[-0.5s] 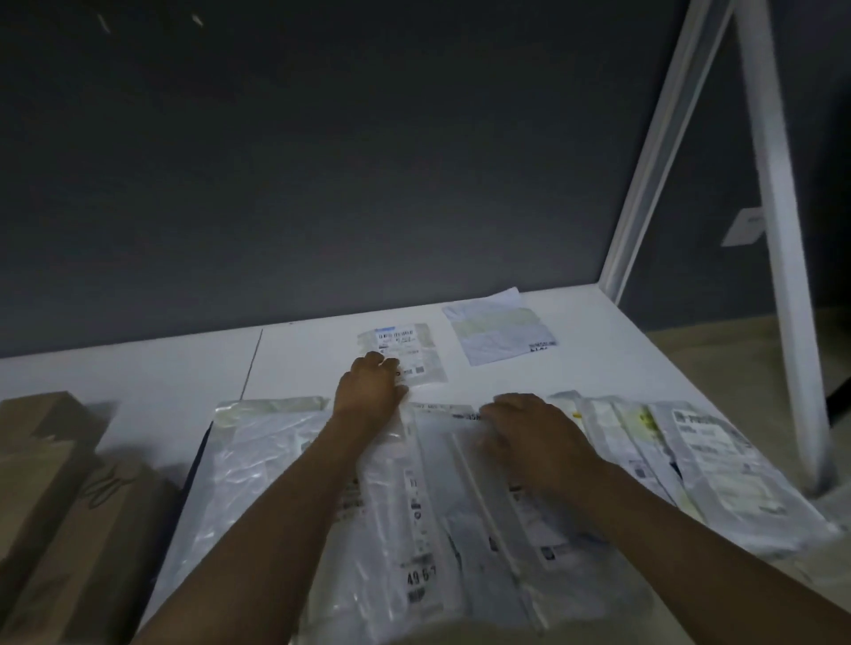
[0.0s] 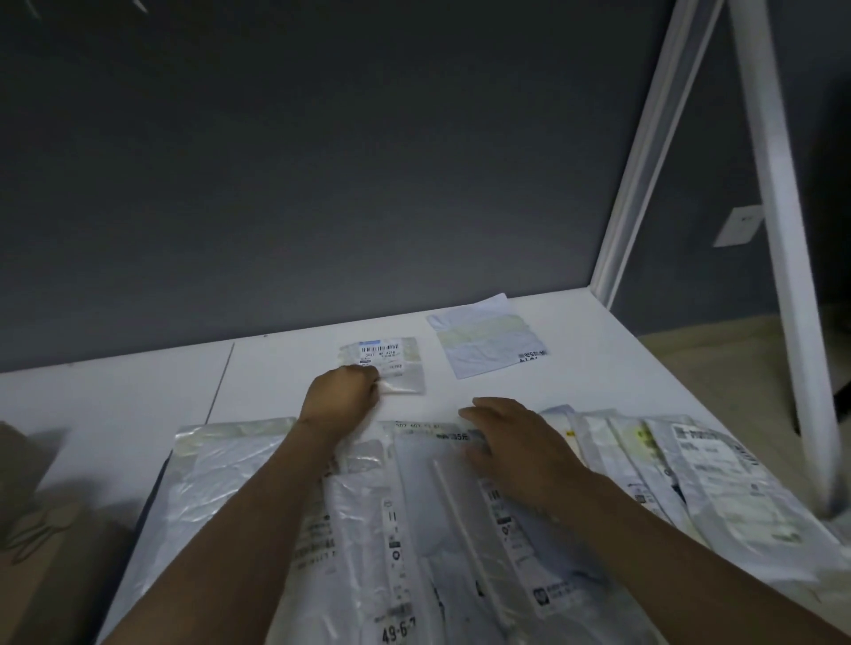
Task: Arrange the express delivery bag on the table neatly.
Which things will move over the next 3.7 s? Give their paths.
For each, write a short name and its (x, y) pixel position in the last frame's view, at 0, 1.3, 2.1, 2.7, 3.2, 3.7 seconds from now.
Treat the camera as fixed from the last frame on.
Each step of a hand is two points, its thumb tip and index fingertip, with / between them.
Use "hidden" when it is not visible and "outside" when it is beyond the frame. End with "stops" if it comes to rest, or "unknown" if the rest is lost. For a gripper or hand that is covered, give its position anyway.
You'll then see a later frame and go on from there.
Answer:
small clear delivery bag with blue-topped label: (382, 366) (736, 463) stops
pale lavender square mailer bag: (485, 336) (485, 336) (485, 336) (565, 346) (676, 415) (697, 408)
left hand: (372, 380)/(370, 380) (723, 440)/(702, 440) (502, 373)/(485, 358) (526, 345)/(533, 345) (608, 385)/(572, 343) (653, 428)/(637, 421)
right hand: (461, 438)/(459, 398) (818, 580)/(768, 481) (641, 454)/(624, 433) (624, 435)/(641, 368) (736, 418)/(722, 405) (781, 450)/(802, 412)

